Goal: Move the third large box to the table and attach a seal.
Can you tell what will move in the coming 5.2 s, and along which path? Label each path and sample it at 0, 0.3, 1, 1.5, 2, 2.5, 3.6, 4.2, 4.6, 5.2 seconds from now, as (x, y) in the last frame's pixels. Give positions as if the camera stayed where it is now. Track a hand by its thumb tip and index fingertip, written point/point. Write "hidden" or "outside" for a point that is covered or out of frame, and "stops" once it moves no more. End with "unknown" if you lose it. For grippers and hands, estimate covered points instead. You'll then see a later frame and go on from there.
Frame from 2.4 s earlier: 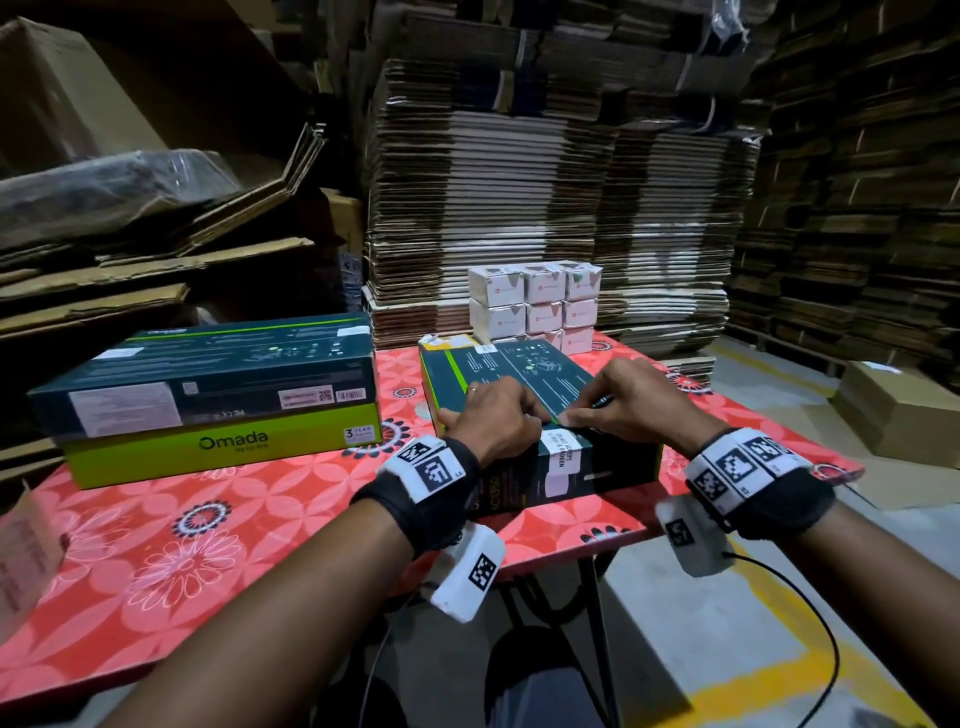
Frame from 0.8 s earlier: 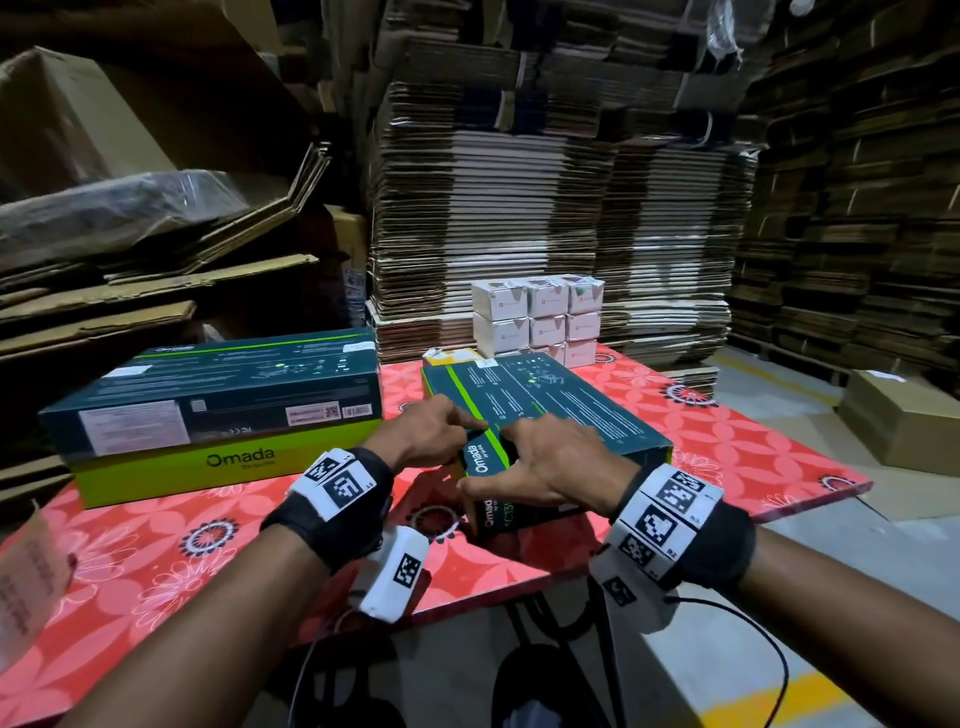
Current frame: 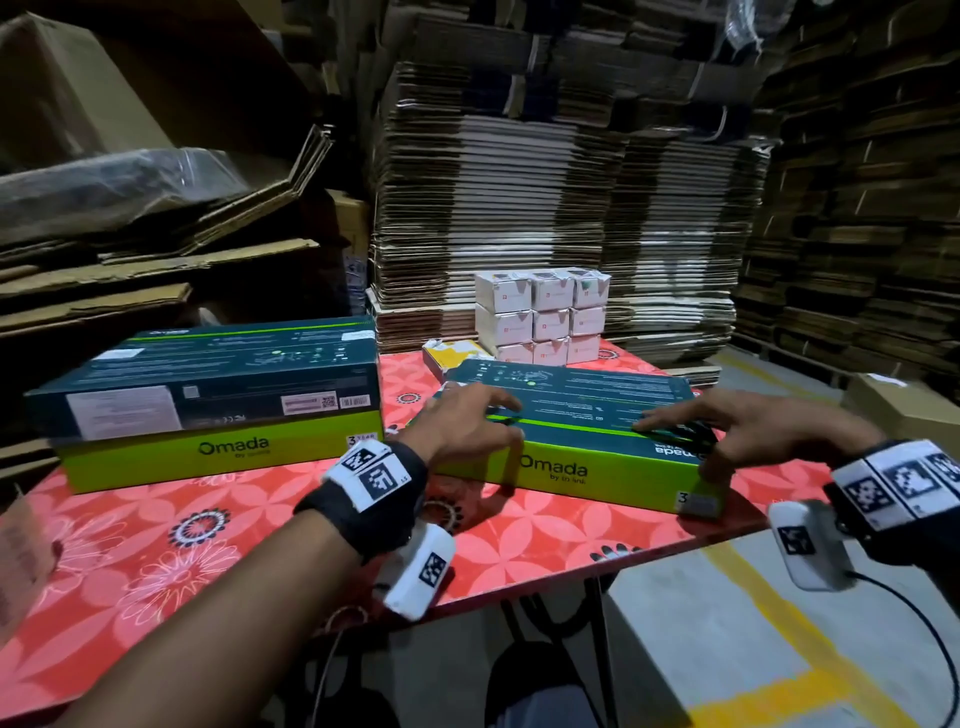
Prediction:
large teal and green Omada box: (573, 434) (573, 432) (558, 423) (556, 422) (561, 399) (510, 337) (270, 330) (246, 336) stops
left hand: (529, 437)/(524, 412) (512, 425)/(479, 404) (509, 405)/(468, 407) (492, 402)/(461, 400) (491, 371)/(471, 357) (432, 303)/(406, 312) (164, 302)/(141, 312) (133, 304)/(114, 313) (112, 305)/(126, 289) (130, 311)/(131, 295)
right hand: (709, 481)/(632, 430) (655, 485)/(628, 428) (631, 399)/(639, 400) (614, 401)/(643, 397) (615, 381)/(655, 386) (576, 311)/(617, 325) (321, 293)/(370, 282) (303, 292)/(345, 274) (319, 295)/(344, 285) (328, 291)/(359, 296)

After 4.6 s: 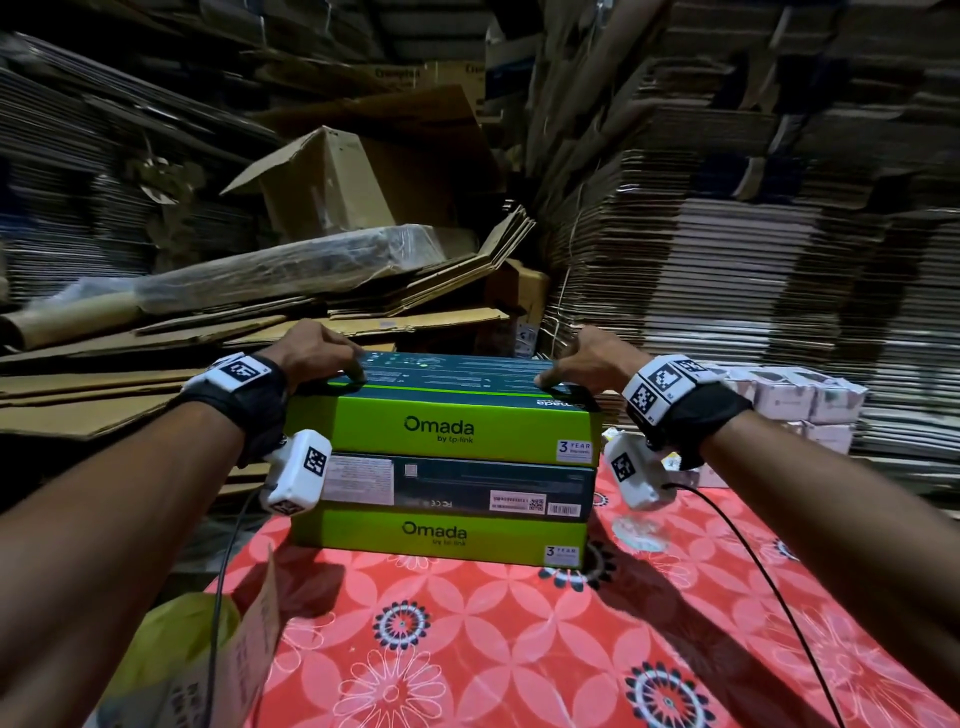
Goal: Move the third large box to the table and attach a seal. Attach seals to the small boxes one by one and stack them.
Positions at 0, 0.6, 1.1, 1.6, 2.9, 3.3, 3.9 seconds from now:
left hand: (357, 372)/(367, 357) (369, 379)/(371, 364) (392, 377)/(397, 380) (564, 396)/(564, 383) (751, 424)/(717, 363) (746, 423)/(706, 383) (760, 413)/(716, 378)
right hand: (534, 382)/(562, 374) (542, 378)/(571, 386) (544, 378)/(569, 381) (620, 386)/(630, 395) (729, 416)/(750, 375) (729, 410)/(734, 380) (739, 402)/(746, 365)

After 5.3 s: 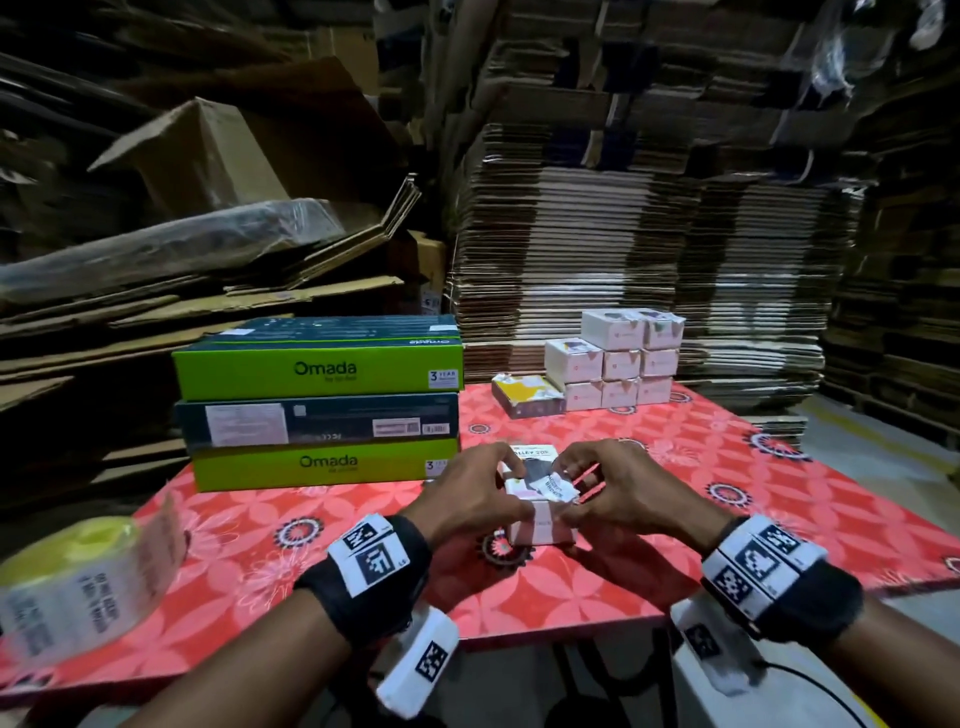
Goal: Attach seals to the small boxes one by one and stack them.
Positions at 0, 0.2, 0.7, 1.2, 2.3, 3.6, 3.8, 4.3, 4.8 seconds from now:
white seal sticker: (542, 488) (549, 487) (546, 489) (542, 485) (545, 485) (560, 433) (560, 432) (551, 424) (550, 435)
left hand: (530, 507)/(522, 475) (537, 504)/(534, 473) (534, 498)/(537, 464) (537, 502)/(535, 474) (534, 502)/(537, 471) (557, 429)/(542, 442) (562, 425)/(548, 439) (552, 421)/(550, 429) (540, 427)/(544, 434)
right hand: (558, 520)/(553, 481) (556, 517)/(551, 475) (555, 506)/(557, 482) (542, 501)/(540, 486) (544, 466)/(544, 474) (549, 419)/(549, 426) (552, 418)/(548, 427) stops

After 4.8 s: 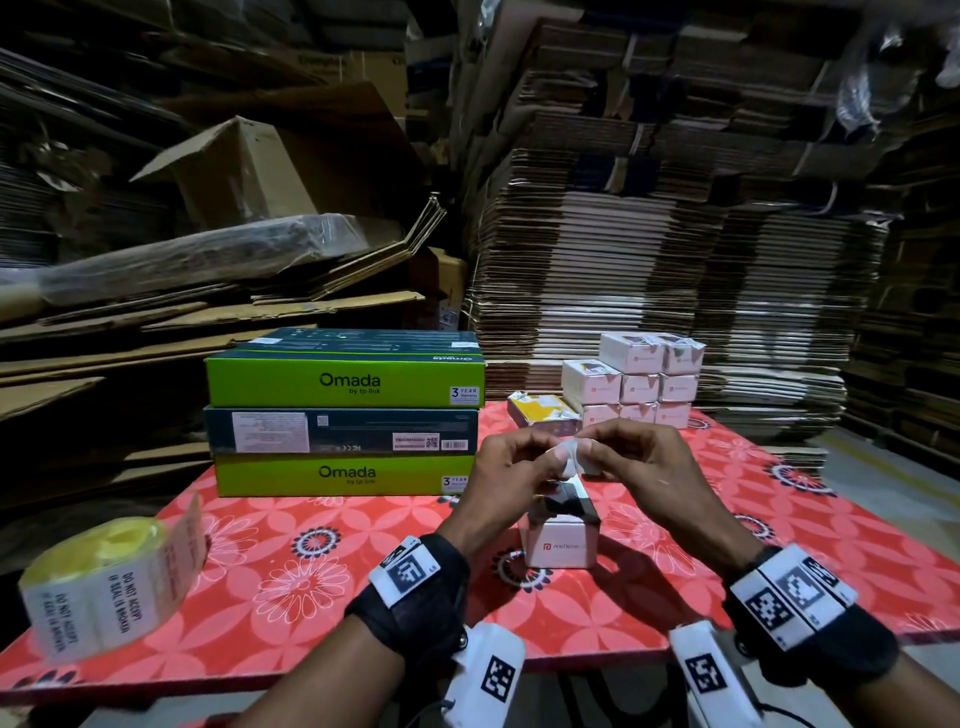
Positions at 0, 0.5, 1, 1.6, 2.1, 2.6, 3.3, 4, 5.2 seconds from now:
white seal sticker: (571, 456) (572, 452) (575, 450) (584, 457) (607, 460) (568, 489) (574, 501) (563, 516) (566, 514)
left hand: (562, 448)/(565, 455) (555, 446)/(562, 447) (566, 463)/(568, 462) (559, 469)/(566, 467) (545, 511)/(558, 474) (562, 527)/(554, 476) (554, 530)/(569, 496) stops
right hand: (581, 443)/(573, 443) (587, 436)/(573, 438) (580, 459)/(576, 444) (585, 464)/(575, 445) (598, 482)/(596, 477) (587, 499)/(581, 492) (587, 512)/(577, 504) (592, 533)/(574, 522) (592, 527)/(574, 531)

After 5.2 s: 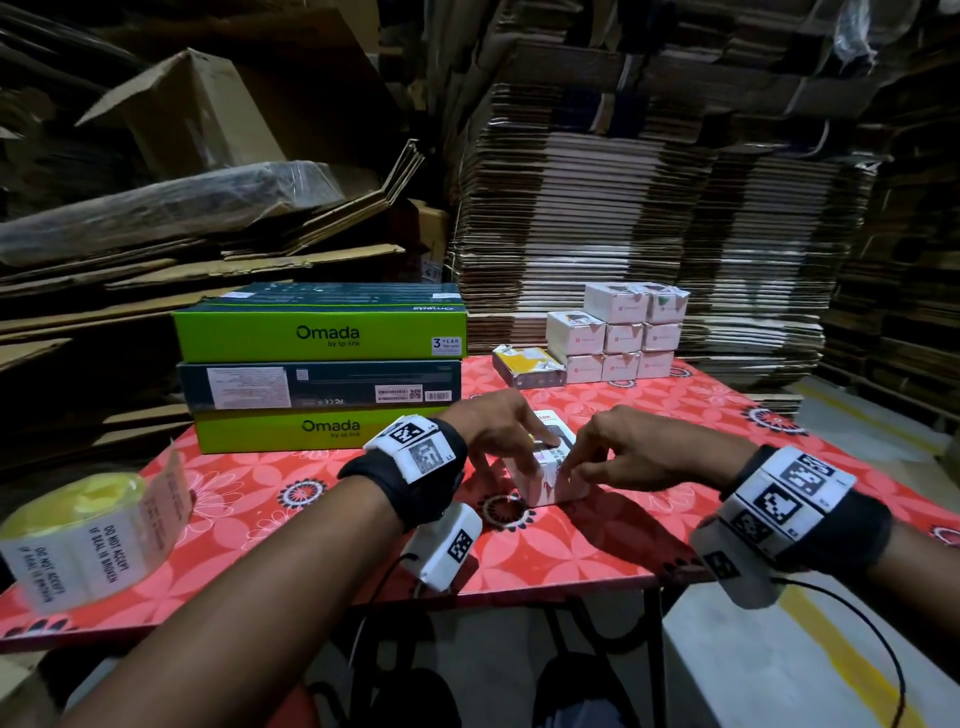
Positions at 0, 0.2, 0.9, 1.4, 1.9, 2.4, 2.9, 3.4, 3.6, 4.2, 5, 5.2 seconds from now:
right hand: (574, 469)/(556, 473) (566, 455)/(556, 455) (553, 458)/(553, 455) (554, 461)/(561, 453) (562, 462)/(557, 453) (548, 470)/(562, 454) (567, 465)/(558, 453) (546, 472)/(566, 454) (563, 468)/(558, 453) (550, 475)/(567, 453) (568, 476)/(565, 455) (556, 478)/(566, 452)

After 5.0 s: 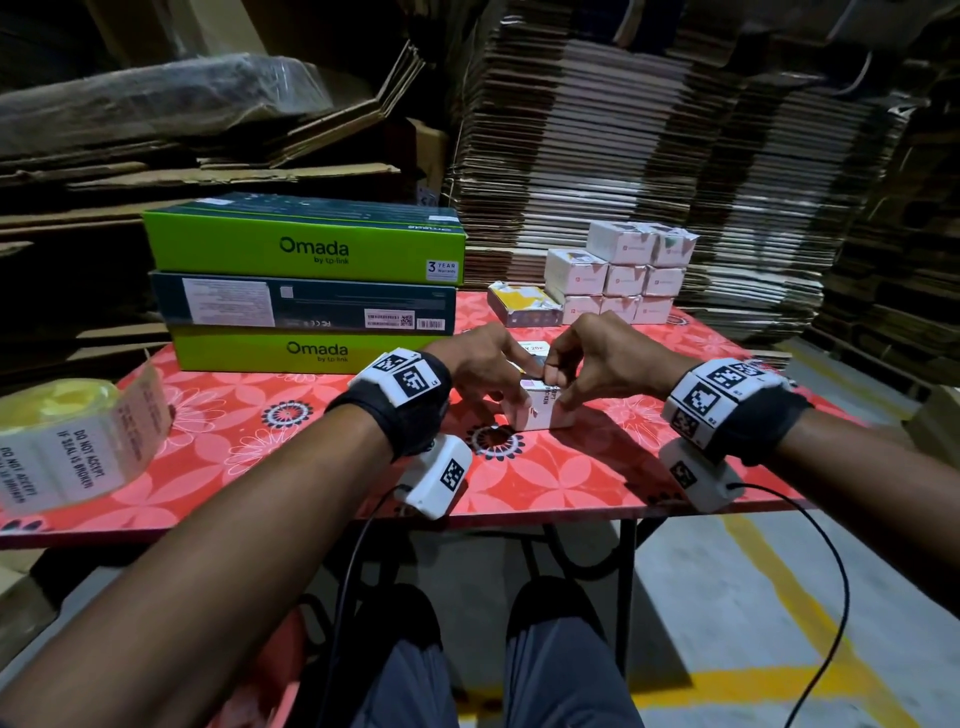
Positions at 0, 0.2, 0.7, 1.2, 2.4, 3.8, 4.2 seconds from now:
left hand: (522, 402)/(537, 381) (521, 402)/(536, 381) (516, 404)/(538, 384) (534, 405)/(533, 375) (529, 402)/(518, 374) (519, 398)/(517, 376) (522, 402)/(530, 366)
right hand: (560, 410)/(560, 389) (549, 412)/(561, 387) (523, 413)/(557, 387) (555, 409)/(561, 383) (549, 369)/(539, 375) (543, 366)/(535, 370) (553, 352)/(540, 358)

